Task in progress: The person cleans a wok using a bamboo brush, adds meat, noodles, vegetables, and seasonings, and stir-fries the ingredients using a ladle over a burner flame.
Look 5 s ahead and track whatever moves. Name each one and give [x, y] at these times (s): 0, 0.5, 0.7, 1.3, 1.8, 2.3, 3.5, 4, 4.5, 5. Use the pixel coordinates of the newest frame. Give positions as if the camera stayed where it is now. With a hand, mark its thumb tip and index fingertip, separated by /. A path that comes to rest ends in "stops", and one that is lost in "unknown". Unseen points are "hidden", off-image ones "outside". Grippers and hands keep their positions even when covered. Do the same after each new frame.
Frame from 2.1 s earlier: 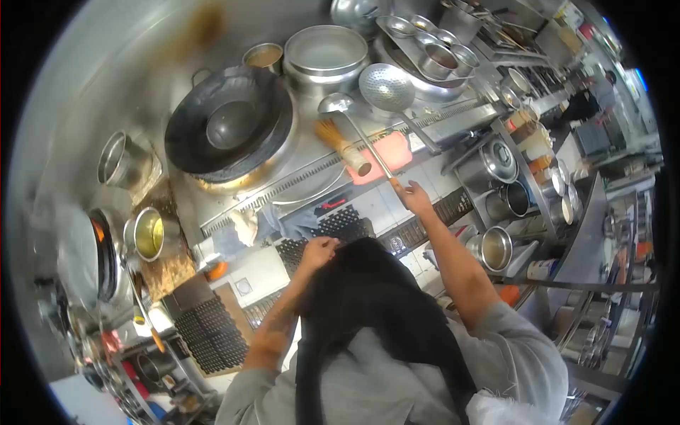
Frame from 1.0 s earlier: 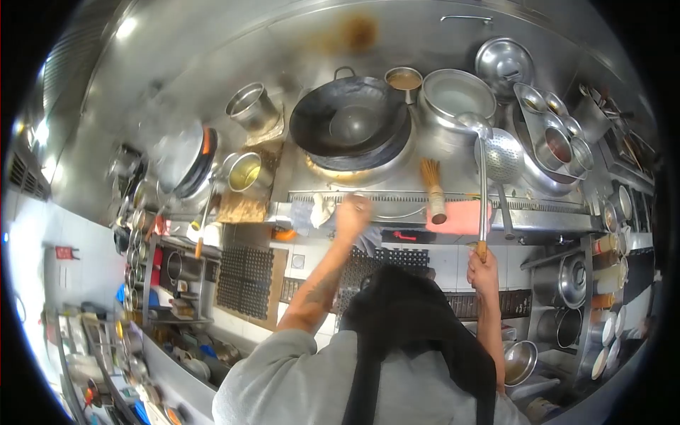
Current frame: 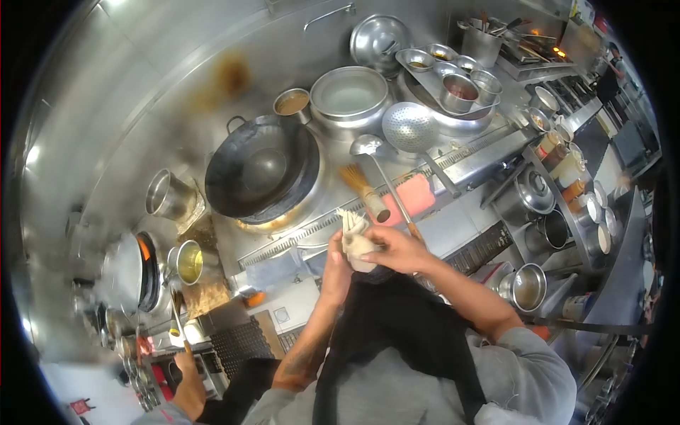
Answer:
black wok: [258, 167] [258, 167] [258, 167] [258, 167] [258, 167] [258, 167] [258, 167] [253, 165] [235, 163] [245, 181]
long steel ladle with wooden grip: [387, 183] [387, 183] [387, 183] [387, 183] [387, 183] [387, 183] [386, 181] [377, 169] [318, 174] [315, 149]
white cloth: [357, 241] [370, 243] [365, 240] [374, 237] [365, 251] [321, 273] [253, 251] [260, 214] [198, 210] [209, 232]
left hand: [328, 245]/[353, 229] [356, 233]/[365, 229] [338, 232]/[344, 232] [316, 257]/[324, 246] [367, 246]/[369, 237] [318, 257]/[333, 255] [244, 240]/[261, 234] [258, 202]/[264, 203] [212, 216]/[208, 220] [221, 231]/[224, 232]
right hand: [364, 256]/[357, 240] [393, 228]/[381, 221] [384, 225]/[383, 214] [424, 204]/[420, 204] [377, 241]/[369, 240] [330, 276]/[325, 267] [406, 244]/[423, 225] [390, 245]/[392, 242] [360, 235]/[363, 235] [340, 210]/[338, 204]

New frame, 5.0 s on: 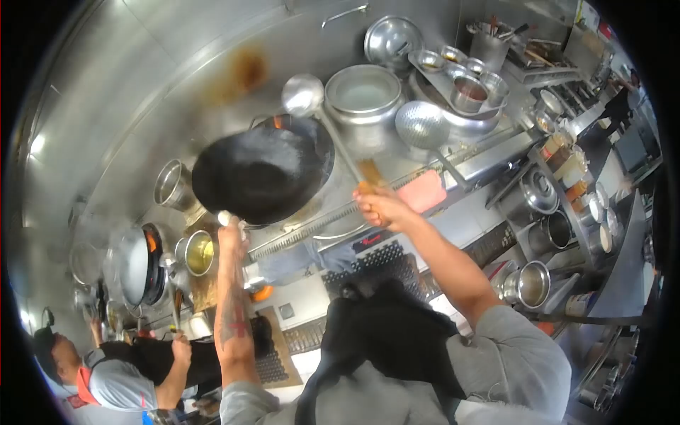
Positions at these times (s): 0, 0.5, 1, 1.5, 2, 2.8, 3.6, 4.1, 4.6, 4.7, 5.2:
black wok: [262, 170] [269, 159] [261, 164] [264, 156] [273, 159] stops
long steel ladle with wooden grip: [335, 140] [359, 107] [314, 151] [371, 168] [410, 169] [340, 183] [373, 185] [354, 160] stops
white cloth: [226, 219] [265, 205] [273, 207] [285, 239] [264, 204] [221, 215] [263, 232] [266, 254] [269, 250] [268, 250] [267, 258]
bamboo wok brush: [372, 176] [372, 176] [372, 176] [372, 176] [372, 176] [372, 176] [372, 176] [374, 185] [376, 177] [371, 171] [254, 153]
left hand: [238, 218]/[241, 220] [270, 197]/[274, 197] [266, 199]/[273, 199] [276, 227]/[287, 222] [270, 196]/[271, 197] [235, 221]/[221, 216] [261, 221]/[268, 221] [270, 251]/[265, 256] [271, 245]/[267, 256] [271, 247]/[267, 257] [289, 190]/[273, 183]
right hand: [363, 197]/[361, 192] [369, 114]/[364, 118] [362, 174]/[355, 176] [409, 247]/[407, 239] [430, 250]/[430, 244] [374, 244]/[374, 240] [421, 235]/[428, 227] [375, 194]/[385, 185] [375, 186]/[382, 171] [373, 176]/[377, 167] [281, 160]/[270, 137]

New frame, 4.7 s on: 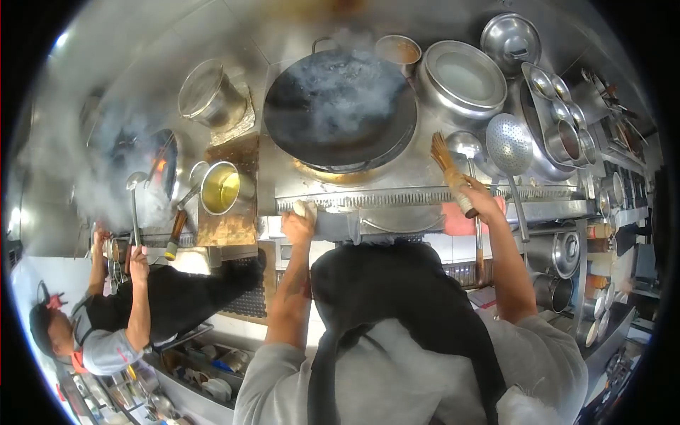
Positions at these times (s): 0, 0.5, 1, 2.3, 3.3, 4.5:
bamboo wok brush: [453, 175] [340, 107] [310, 131] [308, 108] [301, 126] [313, 111]
left hand: [309, 208]/[299, 216] [369, 172]/[353, 155] [369, 162]/[357, 168] [355, 253]/[358, 264] [359, 164]/[347, 173] [360, 164]/[345, 173]
right hand: [458, 190]/[462, 176] [382, 140]/[376, 101] [331, 126]/[331, 119] [320, 114]/[319, 100] [326, 121]/[320, 111] [327, 117]/[330, 108]

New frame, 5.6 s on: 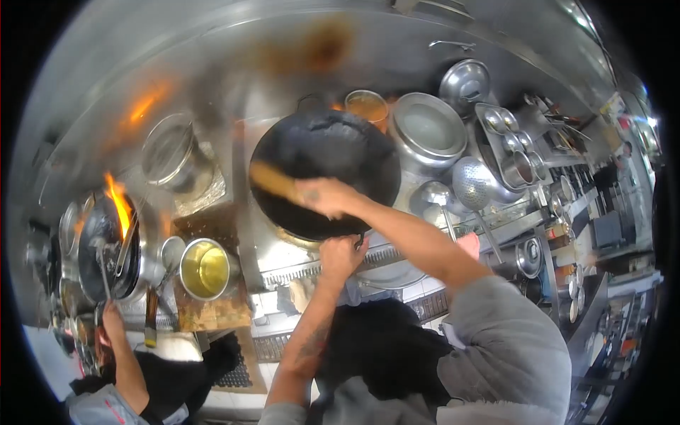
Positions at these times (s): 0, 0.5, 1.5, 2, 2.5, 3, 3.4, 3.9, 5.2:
black wok: [325, 173] [323, 169] [313, 168] [318, 169] [318, 169] [318, 169] [318, 169] [325, 173] [313, 153]
long steel ladle with wooden grip: [446, 221] [446, 221] [446, 221] [446, 221] [446, 221] [477, 257] [522, 276] [315, 346] [488, 258]
bamboo wok brush: [285, 185] [434, 204] [428, 234] stops
left hand: [366, 239]/[357, 241] [372, 241]/[364, 243] [379, 277]/[364, 263] outside [357, 361]/[352, 359] [420, 310]/[408, 295] [448, 304]/[445, 298] [397, 279]/[383, 265] [345, 217]/[322, 218]
right hand: [312, 196]/[307, 183] [449, 223]/[448, 203] [411, 352]/[407, 346] [411, 303]/[406, 301] [448, 288]/[446, 276] [468, 297]/[470, 292] [495, 333]/[493, 329] [397, 360]/[390, 356] [500, 297]/[493, 290]

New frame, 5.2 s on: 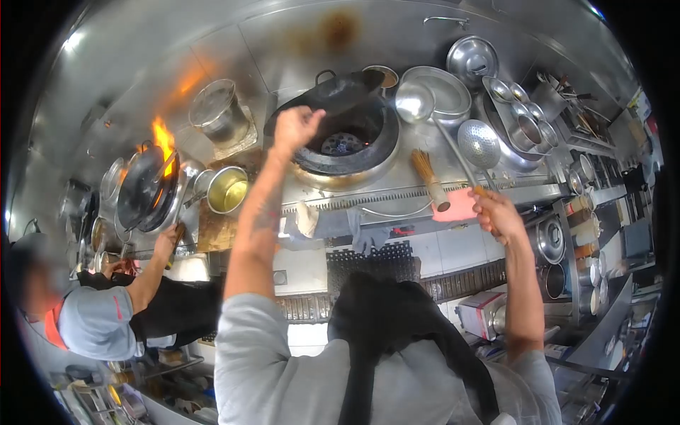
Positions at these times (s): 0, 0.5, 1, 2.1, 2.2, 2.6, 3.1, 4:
black wok: [324, 101] [319, 94] [323, 96] [341, 154] [344, 162] [338, 117] stops
long steel ladle with wooden grip: [449, 147] [374, 173] [395, 166] [470, 187] [470, 185] [452, 179] hidden hidden
left hand: [326, 115]/[312, 120] [288, 84]/[278, 96] [296, 87]/[285, 100] [386, 197]/[371, 204] [390, 194]/[374, 203] [374, 156]/[363, 151] [301, 346]/[300, 347] [431, 373]/[436, 371]
right hand: [477, 198]/[471, 195] [412, 224]/[408, 221] [434, 223]/[431, 221] [480, 240]/[482, 237] [481, 239]/[483, 235] [445, 234]/[453, 221] [355, 271]/[353, 275] [386, 313]/[382, 309]

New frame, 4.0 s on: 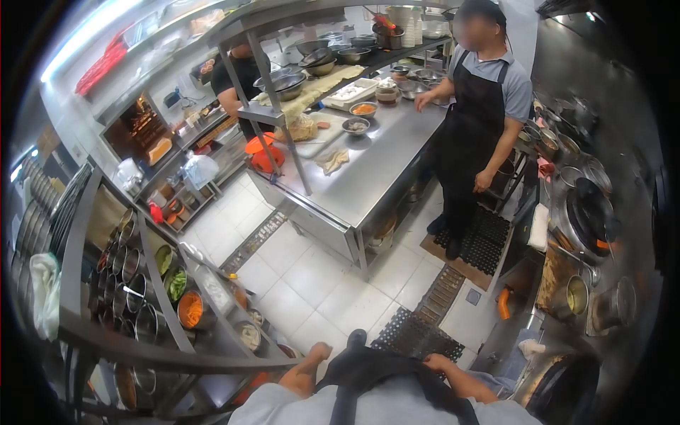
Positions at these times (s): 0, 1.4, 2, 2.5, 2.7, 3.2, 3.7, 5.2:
long steel ladle with wooden grip: hidden [561, 387] [581, 325] outside outside outside outside hidden
left hand: [333, 349]/[328, 353] [415, 326]/[413, 335] [420, 319]/[415, 319] [451, 324]/[444, 323] [452, 371]/[451, 366] [437, 420]/[445, 421] [422, 370]/[420, 366] [284, 170]/[290, 171]
right hand: [421, 362]/[424, 361] [520, 405]/[513, 408] [575, 352]/[571, 343] outside outside outside [429, 391]/[435, 390] [424, 85]/[428, 87]

